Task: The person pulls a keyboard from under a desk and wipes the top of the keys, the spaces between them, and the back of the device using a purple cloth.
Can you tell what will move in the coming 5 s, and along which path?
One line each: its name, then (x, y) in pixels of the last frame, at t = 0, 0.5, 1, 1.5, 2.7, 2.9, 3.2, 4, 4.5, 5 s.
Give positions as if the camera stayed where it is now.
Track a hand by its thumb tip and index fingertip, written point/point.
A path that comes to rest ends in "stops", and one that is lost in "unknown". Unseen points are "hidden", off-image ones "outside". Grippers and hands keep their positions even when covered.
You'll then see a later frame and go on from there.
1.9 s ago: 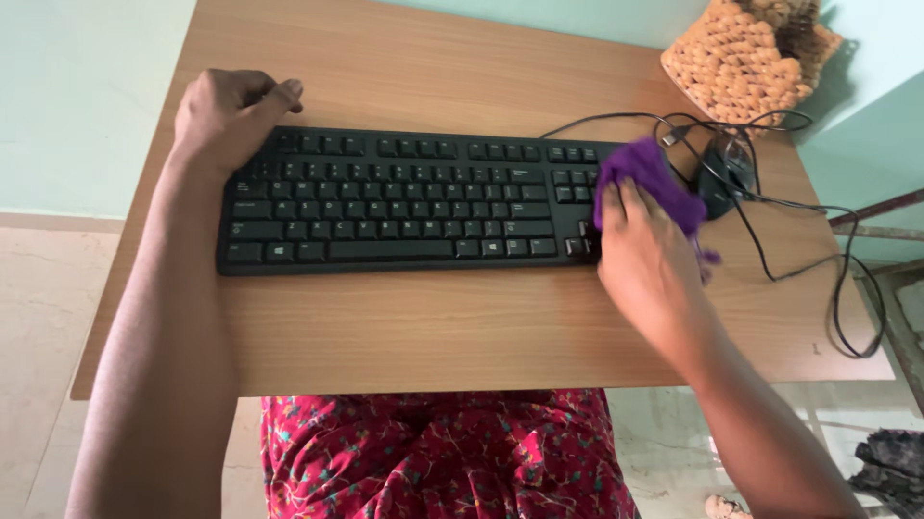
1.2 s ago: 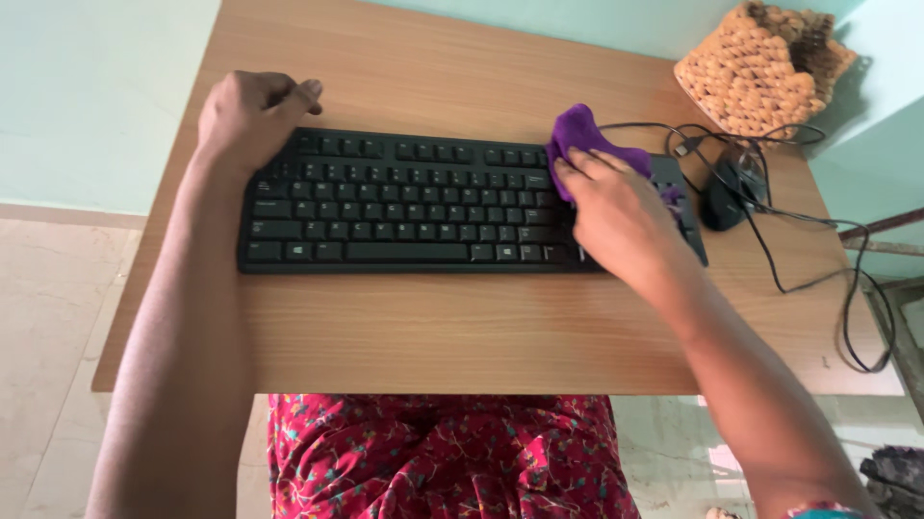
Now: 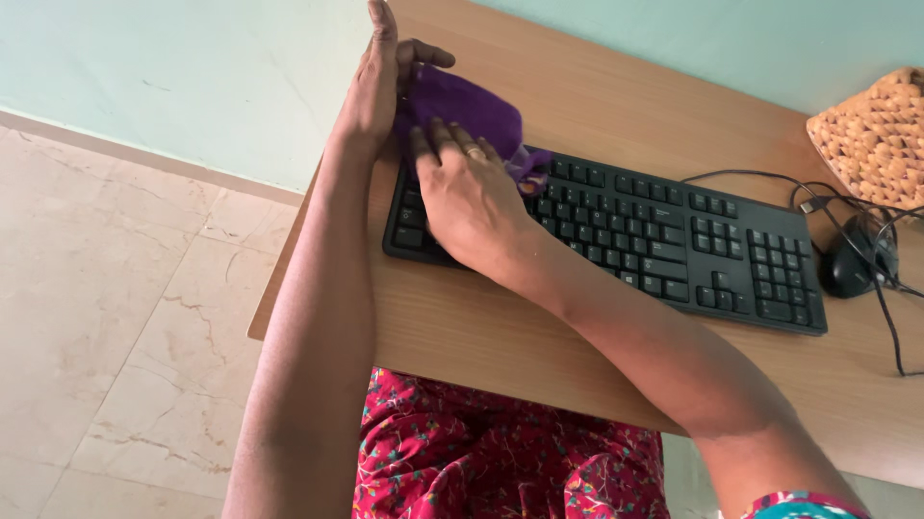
black keyboard: (609, 231) (609, 231) (609, 231) (609, 231) (609, 231) (609, 231) (609, 231) (609, 231) (628, 242) (659, 251)
purple cloth: (465, 118) (562, 146) (612, 191) (460, 215) (664, 213) (532, 188) (473, 119) (805, 220) (790, 292) (790, 287)
left hand: (370, 12)/(444, 56) (418, 27)/(451, 81) (440, 34)/(455, 93) (444, 37)/(455, 112) (470, 71)/(458, 113) (441, 47)/(454, 94) (394, 19)/(442, 49) (467, 65)/(455, 111) (519, 169)/(473, 147) (513, 316)/(538, 164)
right hand: (440, 181)/(423, 128) (551, 191)/(533, 144) (598, 250)/(573, 206) (464, 299)/(429, 271) (642, 262)/(625, 227) (512, 238)/(490, 206) (439, 171)/(425, 136) (755, 234)/(772, 207) (715, 328)/(743, 285) (717, 332)/(746, 287)

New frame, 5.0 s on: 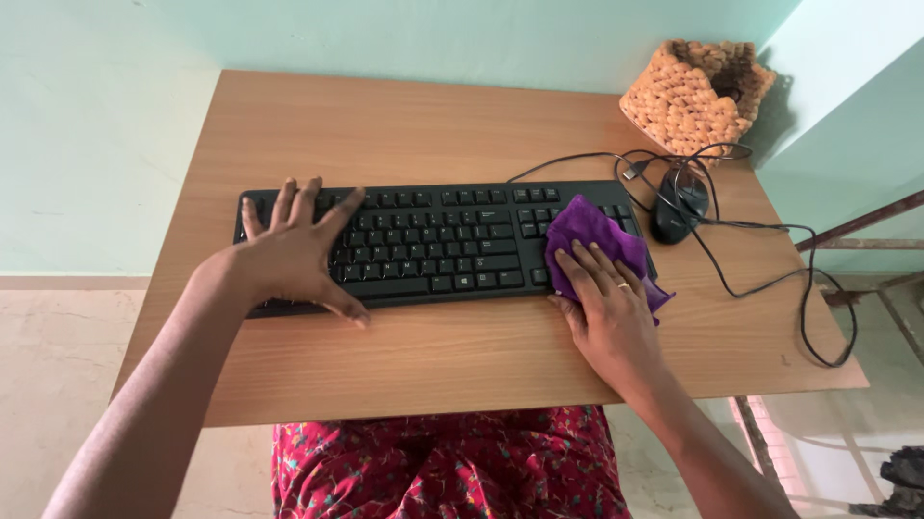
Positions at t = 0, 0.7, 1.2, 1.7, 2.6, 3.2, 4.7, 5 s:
black keyboard: (448, 244) (438, 224) (424, 136) (425, 142) (366, 146) (355, 138) (383, 146) (377, 142)
purple cloth: (595, 241) (607, 192) (598, 66) (579, 67) (398, 102) (471, 105) (494, 113) (298, 151)
left hand: (363, 336)/(357, 191) (351, 280)/(362, 210) (336, 106)/(307, 101) (311, 118)/(277, 105) (268, 112)/(270, 121) (251, 123)/(262, 98) (270, 121)/(263, 115) (254, 125)/(255, 88)
right hand: (553, 297)/(562, 251) (588, 235)/(573, 201) (575, 89)/(583, 56) (536, 118)/(548, 70) (368, 182)/(364, 110) (426, 159)/(454, 92) (453, 176)/(462, 116) (283, 242)/(251, 185)

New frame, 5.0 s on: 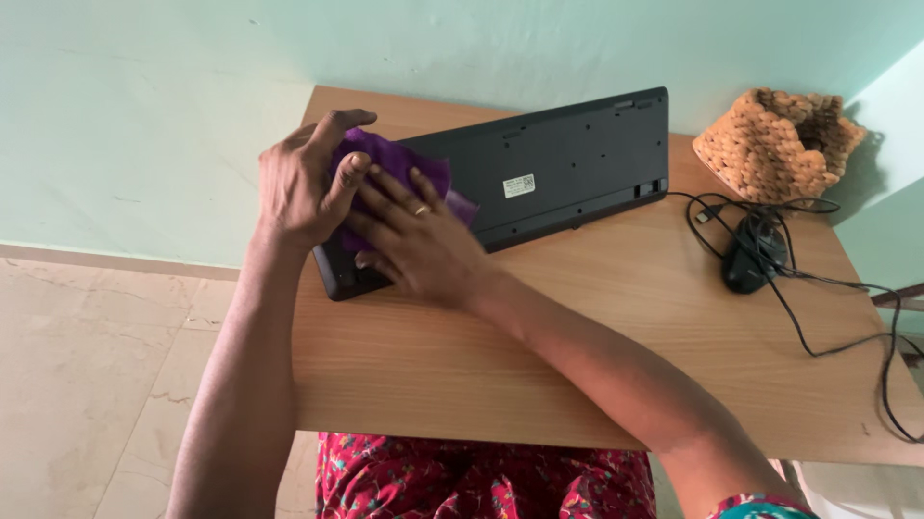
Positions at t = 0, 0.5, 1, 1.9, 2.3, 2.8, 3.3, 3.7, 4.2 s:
black keyboard: (500, 189) (503, 191) (505, 188) (491, 184) (498, 185) (508, 190) (507, 186) (502, 195) (522, 192)
purple cloth: (393, 176) (661, 87) (621, 189) (362, 204) (369, 202) (401, 166) (418, 173) (618, 111) (485, 154)
left hand: (370, 156)/(366, 117) (390, 165)/(371, 126) (377, 159)/(368, 120) (297, 167)/(374, 104) (289, 170)/(363, 84) (248, 151)/(358, 80) (321, 149)/(372, 130) (378, 162)/(367, 169) (412, 161)/(370, 187)
right hand: (366, 259)/(347, 204) (621, 119)/(648, 78) (568, 221)/(610, 181) (362, 267)/(323, 242) (358, 254)/(319, 224) (393, 212)/(377, 172) (428, 230)/(398, 179) (590, 145)/(610, 107) (487, 212)/(472, 163)

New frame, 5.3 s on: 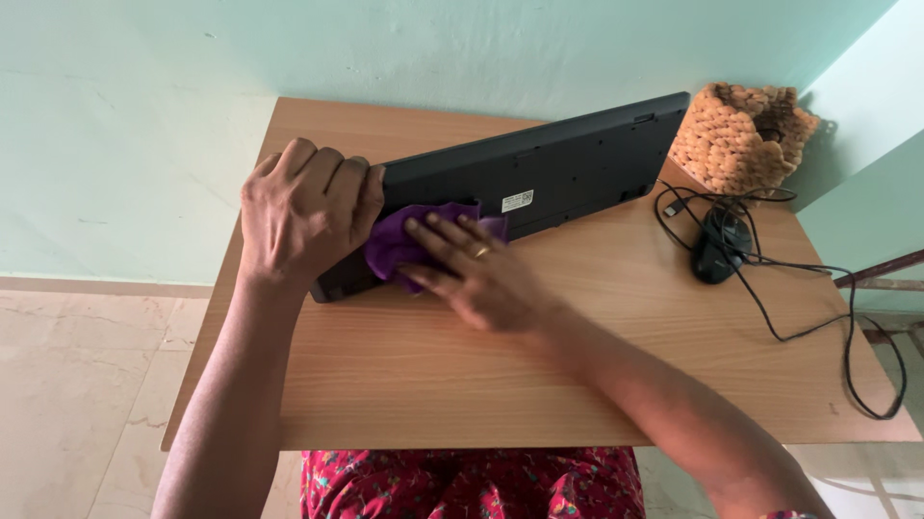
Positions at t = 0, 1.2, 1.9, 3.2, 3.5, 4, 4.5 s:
black keyboard: (500, 195) (497, 192) (477, 196) (528, 258) (515, 260) (514, 267) (507, 267)
purple cloth: (419, 239) (490, 276) (332, 288) (358, 309) (367, 314) (494, 220) (426, 232)
left hand: (375, 159)/(351, 184) (369, 154)/(347, 184) (380, 188)/(360, 169) (418, 238)/(399, 198) (416, 235)/(393, 177) (410, 228)/(384, 194) (394, 207)/(368, 204)
right hand: (436, 277)/(407, 259) (466, 273)/(483, 252) (370, 314)/(340, 304) (399, 334)/(383, 315) (416, 335)/(385, 324) (516, 256)/(495, 227) (442, 271)/(422, 241)

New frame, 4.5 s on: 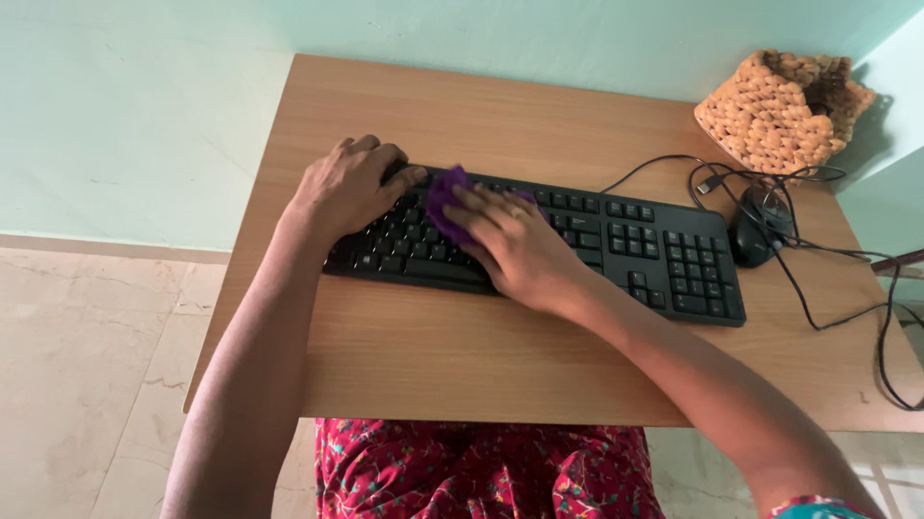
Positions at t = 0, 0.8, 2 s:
black keyboard: (537, 242) (515, 258) (524, 256)
purple cloth: (456, 202) (595, 221) (468, 196)
left hand: (423, 175)/(394, 171) (394, 183)/(379, 193) (412, 181)/(403, 179)
right hand: (471, 244)/(453, 212) (620, 252)/(602, 221) (460, 232)/(461, 192)

